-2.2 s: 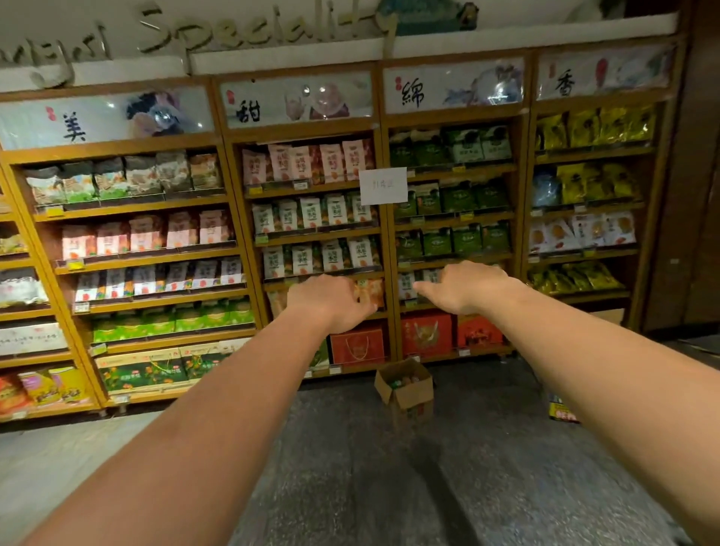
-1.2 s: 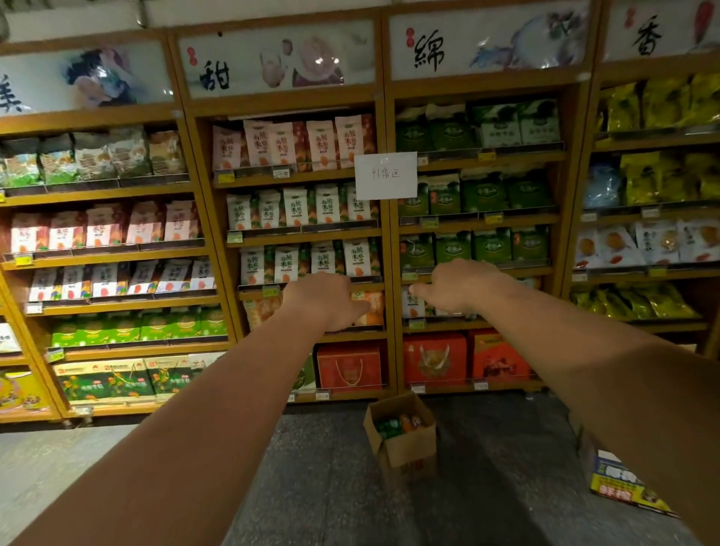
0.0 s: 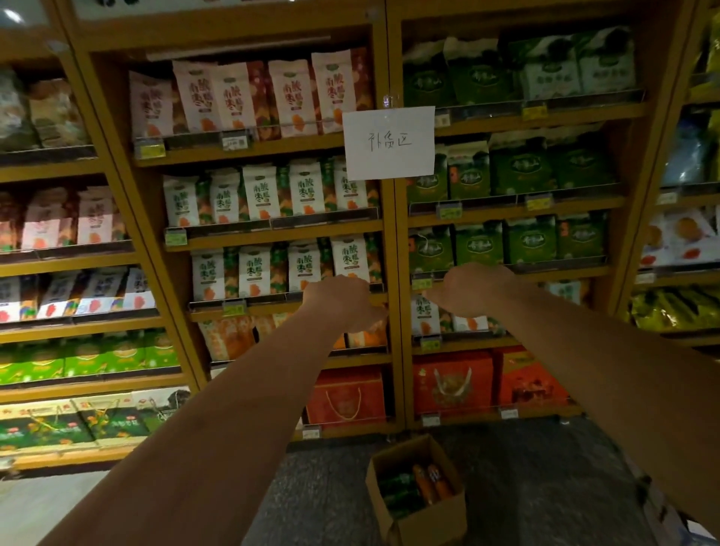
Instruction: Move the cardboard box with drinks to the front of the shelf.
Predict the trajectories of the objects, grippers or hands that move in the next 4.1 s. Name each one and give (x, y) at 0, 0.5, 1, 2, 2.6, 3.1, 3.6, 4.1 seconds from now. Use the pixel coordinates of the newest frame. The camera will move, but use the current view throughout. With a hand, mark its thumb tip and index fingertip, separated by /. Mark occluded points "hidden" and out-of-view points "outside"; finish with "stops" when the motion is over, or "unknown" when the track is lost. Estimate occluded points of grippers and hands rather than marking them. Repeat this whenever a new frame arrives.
open cardboard box of drinks: (417, 495) (417, 495) (417, 495) (417, 495) (417, 495) (422, 499) (424, 499) (403, 488)
orange Fanta can: (424, 484) (424, 484) (424, 484) (424, 484) (424, 484) (424, 481) (424, 484) (402, 470)
orange Fanta can: (440, 482) (440, 482) (440, 482) (440, 482) (440, 482) (438, 480) (439, 483) (417, 465)
left hand: (387, 307)/(361, 302) (426, 272)/(401, 269) (413, 255)/(396, 257) (403, 294)/(392, 296) (394, 399)/(388, 403) (390, 483)/(374, 494) (374, 496)/(374, 504) (358, 500)/(361, 505)
right hand: (421, 288)/(458, 307) (446, 258)/(470, 269) (427, 249)/(449, 258) (410, 295)/(421, 299) (421, 402)/(433, 402) (435, 470)/(446, 470) (444, 464)/(454, 467) (420, 447)/(430, 445)

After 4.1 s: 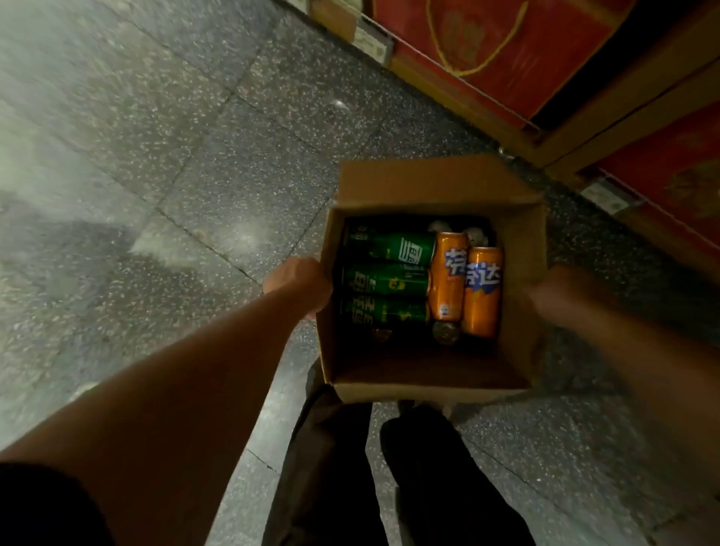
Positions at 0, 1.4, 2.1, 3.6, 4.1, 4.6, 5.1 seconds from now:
open cardboard box of drinks: (433, 284) outside outside outside outside outside outside
orange Fanta can: (449, 276) outside outside outside outside outside outside
orange Fanta can: (483, 292) outside outside outside outside outside outside
left hand: (319, 278)/(315, 294) outside outside outside outside outside outside
right hand: (521, 280)/(546, 283) outside outside outside outside outside outside

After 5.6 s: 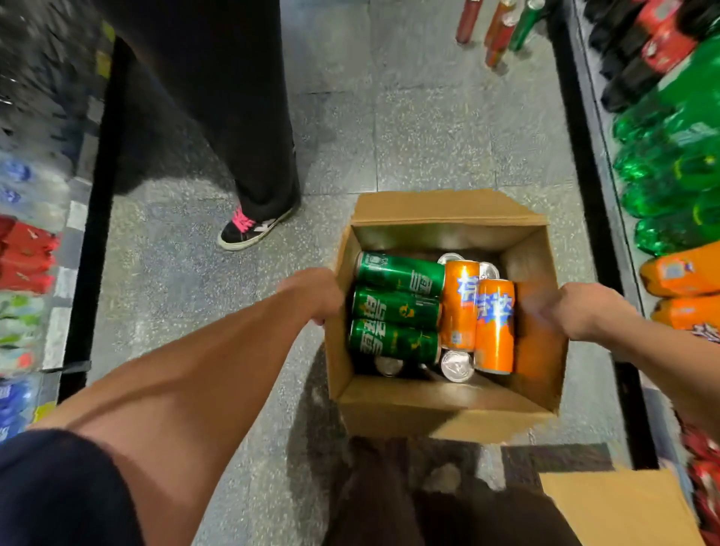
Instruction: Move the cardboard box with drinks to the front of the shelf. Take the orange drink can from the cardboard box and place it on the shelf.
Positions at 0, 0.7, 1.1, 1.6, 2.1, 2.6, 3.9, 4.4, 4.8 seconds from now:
open cardboard box of drinks: (446, 315) (497, 113) (531, 46) (561, 51) (539, 103) stops
orange Fanta can: (460, 304) (524, 84) (564, 15) (595, 31) (564, 91) (555, 92) (541, 115) (527, 111) (530, 106)
orange Fanta can: (495, 325) (554, 99) (582, 32) (603, 48) (565, 104) (553, 105) (535, 130) (535, 126) (537, 122)
left hand: (328, 303)/(327, 314) (405, 61)/(402, 70) outside outside (534, 21)/(527, 26) (531, 31)/(525, 32) (565, 102)/(564, 112) (545, 110)/(546, 115) (542, 108)/(548, 110)
right hand: (545, 301)/(558, 305) (599, 96)/(603, 109) (622, 46)/(624, 68) (627, 76)/(618, 95) (577, 132)/(573, 153) (565, 126)/(556, 139) (557, 125)/(564, 130) (551, 120)/(554, 125) (547, 117)/(558, 121)

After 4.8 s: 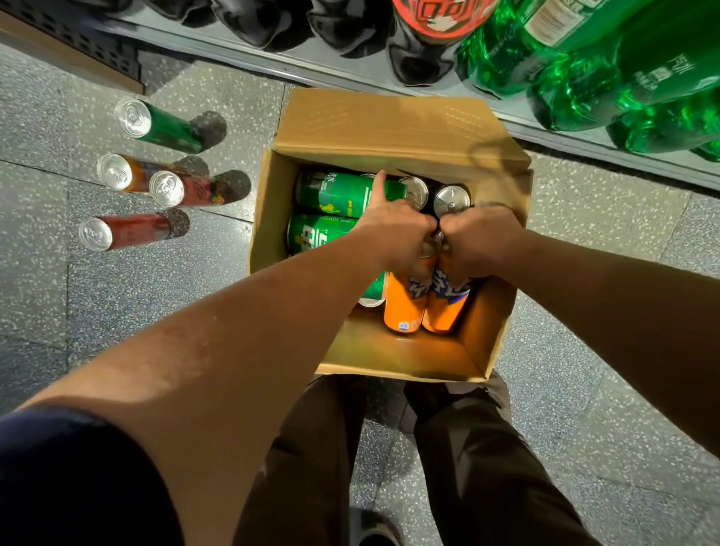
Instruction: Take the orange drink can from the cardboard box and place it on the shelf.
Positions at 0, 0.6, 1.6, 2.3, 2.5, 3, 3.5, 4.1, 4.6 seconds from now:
orange Fanta can: (409, 287) (409, 299) (393, 299) hidden hidden hidden hidden hidden hidden
orange Fanta can: (449, 290) (444, 299) (485, 273) hidden hidden hidden hidden hidden hidden
left hand: (426, 274)/(418, 239) (436, 294)/(424, 238) (409, 328)/(409, 220) unknown
right hand: (447, 269)/(448, 233) (446, 305)/(439, 256) (527, 285)/(486, 216) unknown

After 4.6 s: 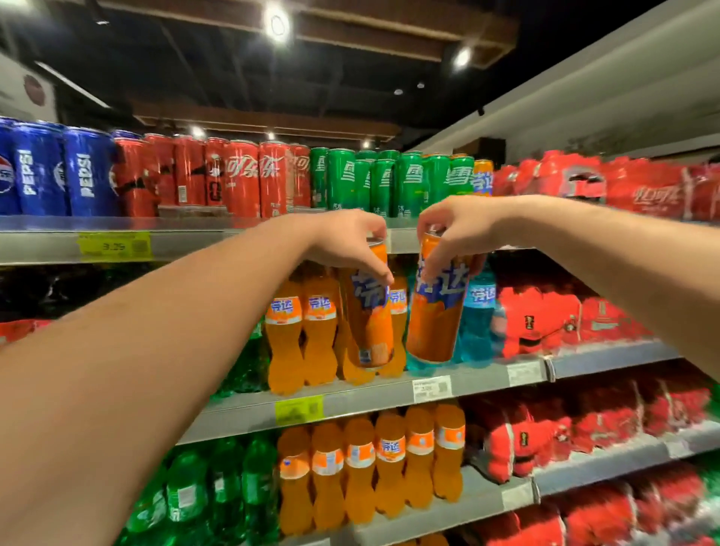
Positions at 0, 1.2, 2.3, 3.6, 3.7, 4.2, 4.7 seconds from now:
orange Fanta can: (368, 304) (479, 184) (487, 185) (489, 192) stops
orange Fanta can: (438, 297) (541, 182) (515, 188) (498, 197) (497, 198) (498, 196) (490, 199)
left hand: (397, 275)/(388, 237) (506, 146)/(500, 138) (506, 159)/(494, 149) (508, 166)/(498, 157) (507, 165)/(496, 156) stops
right hand: (419, 278)/(422, 249) (523, 155)/(536, 143) (508, 164)/(514, 153) (496, 176)/(490, 162) (495, 177)/(488, 161) (500, 179)/(493, 164) (492, 182)/(484, 167)

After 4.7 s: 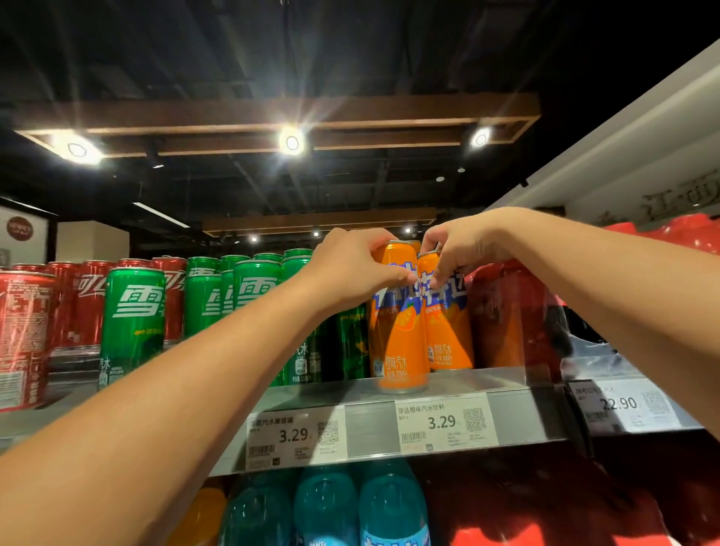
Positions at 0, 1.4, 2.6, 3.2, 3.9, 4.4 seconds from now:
orange Fanta can: (399, 315) (400, 317) (427, 313) (447, 310) (450, 312) (443, 312)
orange Fanta can: (446, 312) (444, 307) hidden (392, 296) stops
left hand: (422, 272)/(404, 248) (364, 221)/(407, 266) (399, 229)/(450, 274) (422, 230)/(477, 270) (422, 244)/(469, 278) (418, 333)/(405, 367)
right hand: (430, 286)/(420, 262) (424, 263)/(395, 287) (452, 259)/(412, 291) (465, 256)/(427, 275) (485, 275)/(458, 334) (437, 320)/(467, 381)

